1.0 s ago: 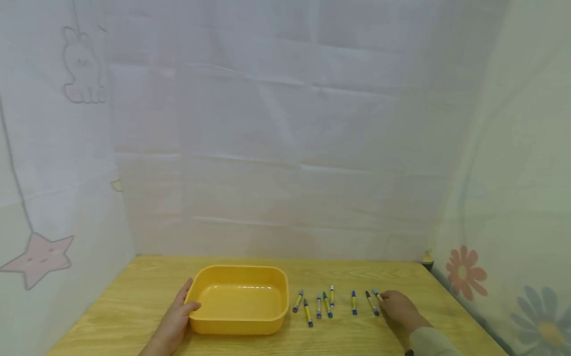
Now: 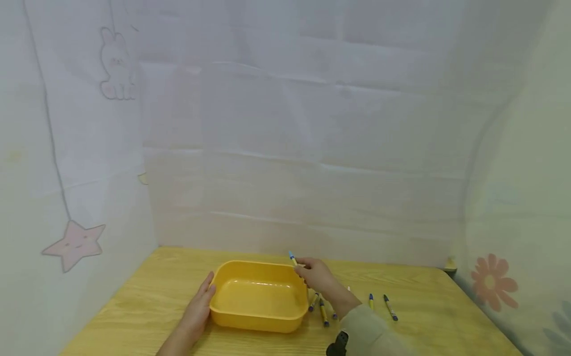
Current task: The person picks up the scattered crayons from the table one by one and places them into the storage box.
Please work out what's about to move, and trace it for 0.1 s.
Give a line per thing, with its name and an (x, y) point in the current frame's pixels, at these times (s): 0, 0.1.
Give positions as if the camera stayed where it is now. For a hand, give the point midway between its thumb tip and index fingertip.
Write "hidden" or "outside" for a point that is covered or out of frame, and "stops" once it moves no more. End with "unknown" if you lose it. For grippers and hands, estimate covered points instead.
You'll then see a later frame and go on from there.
light blue crayon: (295, 262) (279, 265)
right hand: (300, 266) (286, 267)

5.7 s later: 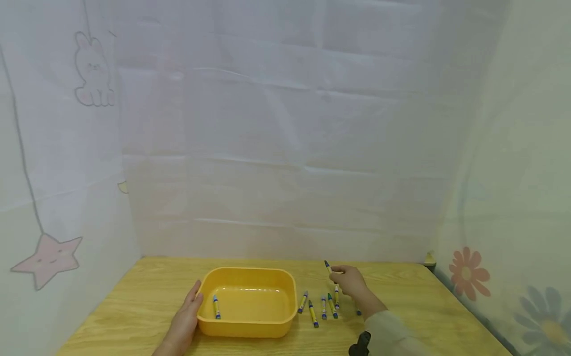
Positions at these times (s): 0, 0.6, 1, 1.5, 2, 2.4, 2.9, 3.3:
black crayon: hidden (290, 267) (263, 273) (236, 288) (227, 300) (224, 305) stops

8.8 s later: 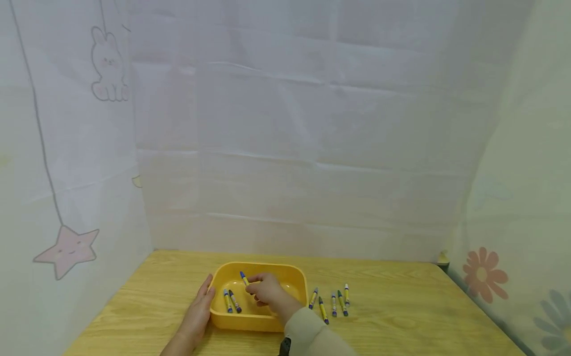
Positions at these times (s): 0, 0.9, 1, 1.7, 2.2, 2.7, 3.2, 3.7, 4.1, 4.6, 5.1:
dark blue crayon: (246, 282) (239, 298) stops
right hand: (251, 287) (244, 303) (244, 303) (255, 290) (276, 276) (308, 269) (340, 280) (354, 294) (355, 298) (357, 302) (357, 297)

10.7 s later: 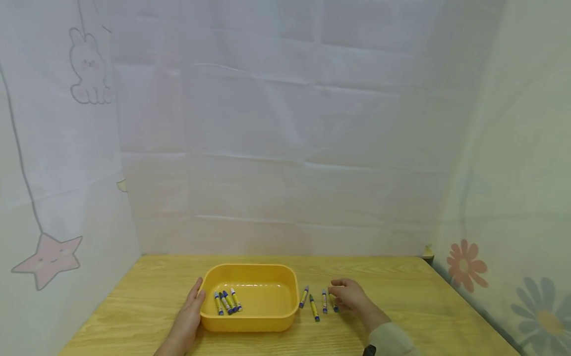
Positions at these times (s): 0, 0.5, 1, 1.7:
green crayon: (334, 300) (333, 299) (333, 297) (321, 272)
right hand: (337, 289) (339, 300) (341, 301) (329, 273)

